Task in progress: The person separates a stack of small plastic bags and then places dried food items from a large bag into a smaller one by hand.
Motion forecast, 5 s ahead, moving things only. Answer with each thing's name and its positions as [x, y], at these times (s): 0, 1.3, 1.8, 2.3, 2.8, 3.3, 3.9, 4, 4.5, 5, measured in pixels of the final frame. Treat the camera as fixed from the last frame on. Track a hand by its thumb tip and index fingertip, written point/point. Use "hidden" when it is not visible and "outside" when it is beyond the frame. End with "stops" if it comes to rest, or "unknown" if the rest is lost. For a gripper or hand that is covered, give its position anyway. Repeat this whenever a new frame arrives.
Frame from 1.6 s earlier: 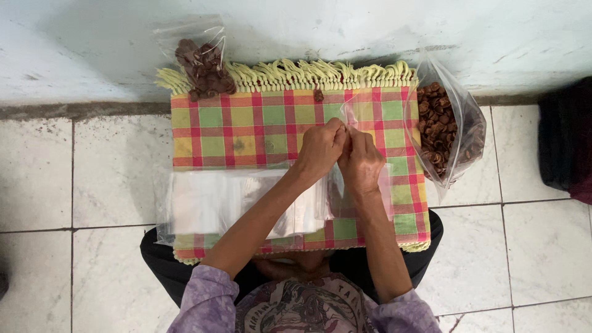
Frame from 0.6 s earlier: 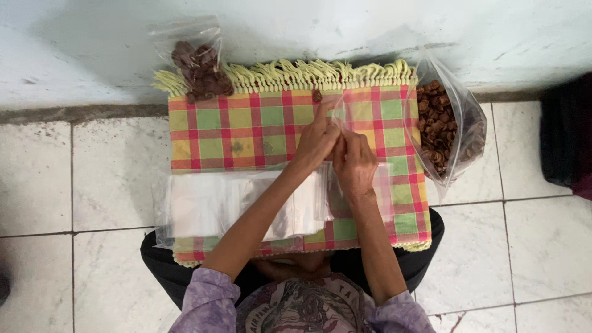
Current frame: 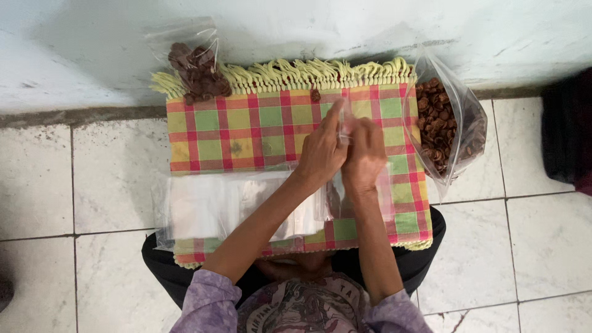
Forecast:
small clear zip bag: [347, 120] [357, 112] [372, 118] [329, 118] [297, 108] [328, 109] [349, 114] stops
single brown dried piece: [315, 95] [315, 95] [315, 95] [315, 95] [312, 91] [369, 116] hidden hidden hidden hidden
left hand: [339, 138]/[341, 98] [351, 152]/[345, 114] [354, 160]/[367, 118] [332, 101]/[313, 90] [277, 82]/[289, 91] [306, 86]/[322, 100] [335, 96]/[353, 108] [336, 95]/[355, 107] [337, 100]/[350, 108] [336, 98]/[350, 109]
right hand: [356, 133]/[353, 118] [346, 123]/[359, 93] [371, 126]/[384, 86] [304, 142]/[314, 112] [312, 99]/[312, 83] [365, 123]/[373, 112] [425, 119]/[418, 105] [432, 111]/[429, 98] [407, 115]/[428, 102] [407, 109]/[420, 101]

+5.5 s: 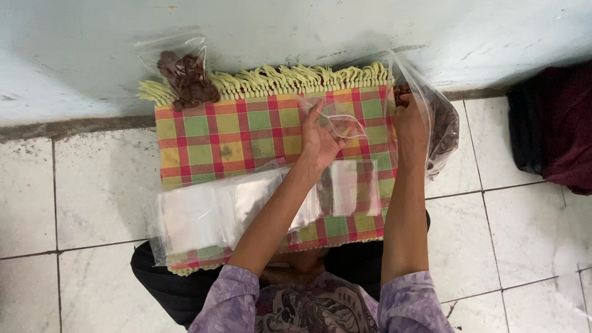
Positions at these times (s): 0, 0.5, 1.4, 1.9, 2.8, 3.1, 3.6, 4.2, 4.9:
small clear zip bag: [335, 119] [333, 115] [327, 111] [321, 110] [322, 110] [321, 110] [322, 110] [320, 108] [326, 108]
handful of brown dried pieces: hidden [395, 96] [383, 99] [356, 109] [353, 102] [341, 106] [354, 107] [349, 111] [355, 113]
left hand: [321, 102]/[331, 111] [313, 97]/[328, 103] [306, 99]/[317, 101] [306, 98]/[326, 104] [309, 98]/[332, 108] [306, 98]/[328, 105] stops
right hand: [400, 108]/[402, 95] [393, 100]/[394, 90] [389, 100]/[394, 85] [365, 107]/[367, 94] [355, 107]/[353, 95] [351, 110]/[340, 103] [350, 110]/[343, 102] [351, 105]/[342, 96] [352, 98]/[349, 88]

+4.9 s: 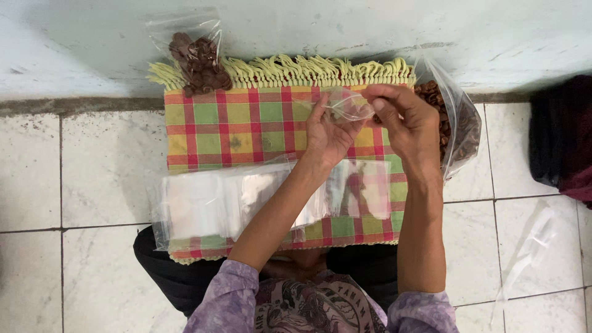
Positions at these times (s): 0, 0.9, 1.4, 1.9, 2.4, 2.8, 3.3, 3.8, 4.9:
small clear zip bag: [342, 105] [318, 88] [329, 100] [327, 103] [328, 100] [335, 101] [364, 90] [375, 94] [374, 105]
handful of brown dried pieces: [376, 116] [324, 102] [305, 97] [307, 99] [307, 99] [302, 95] [330, 79] [346, 91] [357, 135]
left hand: [324, 94]/[340, 100] [288, 77]/[303, 85] [313, 86]/[324, 94] [319, 92]/[334, 98] [317, 87]/[332, 95] [315, 88]/[334, 93] [321, 85]/[335, 79] [344, 96]/[349, 83] [373, 141]/[360, 77]
right hand: [374, 98]/[372, 87] [351, 113]/[350, 105] [356, 108]/[361, 87] [338, 103]/[345, 87] [346, 102]/[350, 87] [350, 119]/[355, 112] [381, 110]/[373, 107] [378, 122]/[376, 115] [370, 103]/[376, 103]

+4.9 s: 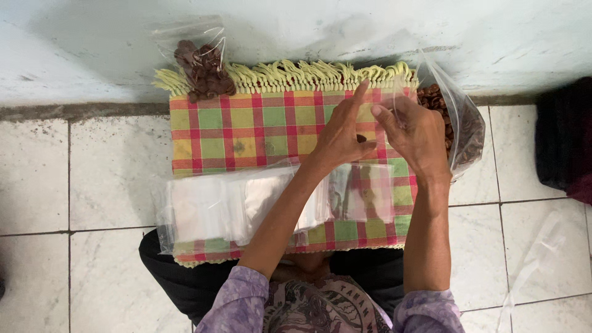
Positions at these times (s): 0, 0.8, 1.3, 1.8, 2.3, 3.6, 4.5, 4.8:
small clear zip bag: [377, 109] [363, 94] [363, 94] [367, 97] [376, 99] [387, 112] stops
large clear bag of dried food: [451, 122] [464, 112] [467, 114] [466, 125] stops
handful of brown dried pieces: [361, 139] [346, 121] [346, 121] [348, 124] [351, 126] [361, 135] [362, 137] [363, 139]
handful of brown dried pieces: hidden hidden hidden hidden hidden [451, 102] [419, 111] [418, 113]
left hand: [377, 145]/[363, 82] [369, 120]/[338, 71] [367, 120]/[338, 72] [368, 126]/[342, 75] [374, 127]/[351, 73] [383, 142]/[367, 95] [385, 144]/[370, 94] [387, 149]/[374, 92]
right hand: [373, 108]/[379, 107] [433, 115]/[436, 127] [459, 84]/[441, 98] [429, 117]/[447, 111] [439, 109]/[444, 101] [443, 104]/[463, 85] [417, 115]/[430, 100] [412, 118]/[426, 103]

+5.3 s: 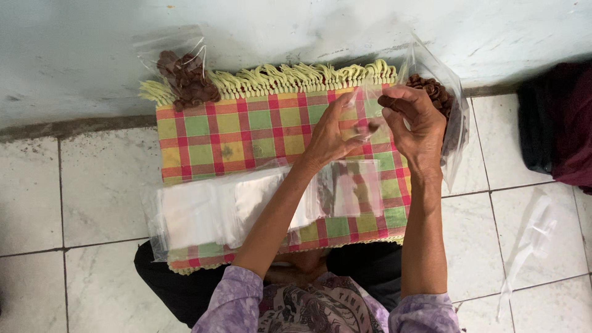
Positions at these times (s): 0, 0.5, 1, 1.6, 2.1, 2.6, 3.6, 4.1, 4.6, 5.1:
small clear zip bag: [365, 113] [364, 111] [361, 108] [333, 90] [336, 92] [350, 100] [356, 103] [364, 103] [359, 102] [363, 108]
handful of brown dried pieces: [388, 102] [389, 105] [354, 121] [322, 114] [326, 115] [334, 123] [336, 126] [346, 133] [343, 126] [339, 123]
left hand: [370, 145]/[352, 92] [363, 142]/[352, 90] [363, 137]/[349, 86] [345, 110]/[310, 66] [348, 115]/[315, 69] [358, 127]/[335, 76] [364, 130]/[339, 79] [365, 148]/[348, 82] [375, 142]/[339, 75] [372, 141]/[353, 91]
right hand: [385, 108]/[393, 91] [382, 113]/[390, 90] [386, 108]/[382, 100] [346, 141]/[340, 138] [340, 154]/[337, 148] [379, 104]/[373, 91] [351, 135]/[359, 124] [363, 115]/[379, 131] [368, 99]/[362, 122] [387, 89]/[359, 103]

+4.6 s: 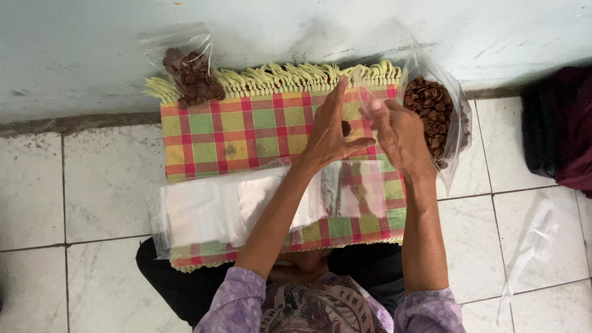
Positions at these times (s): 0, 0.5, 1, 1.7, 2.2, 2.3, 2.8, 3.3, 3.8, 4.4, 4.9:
large clear bag of dried food: [437, 116] [437, 116] [437, 116] [435, 114] [433, 110] [433, 110] [443, 103] stops
left hand: [378, 144]/[343, 76] [375, 142]/[357, 92] [365, 135]/[346, 90] [363, 128]/[343, 89] [361, 129]/[340, 89] [361, 130]/[340, 88] [361, 126]/[342, 87] [362, 133]/[343, 91] [363, 132]/[343, 90] [364, 136]/[345, 85] [361, 133]/[344, 84]
right hand: [373, 100]/[366, 123] [392, 91]/[363, 105] [380, 86]/[361, 101] [413, 92]/[412, 99] [391, 127]/[402, 127] [409, 116]/[408, 117] [437, 91]/[426, 89] [431, 99]/[442, 100] [415, 90]/[430, 84] [423, 98]/[422, 91] [425, 90]/[424, 80]

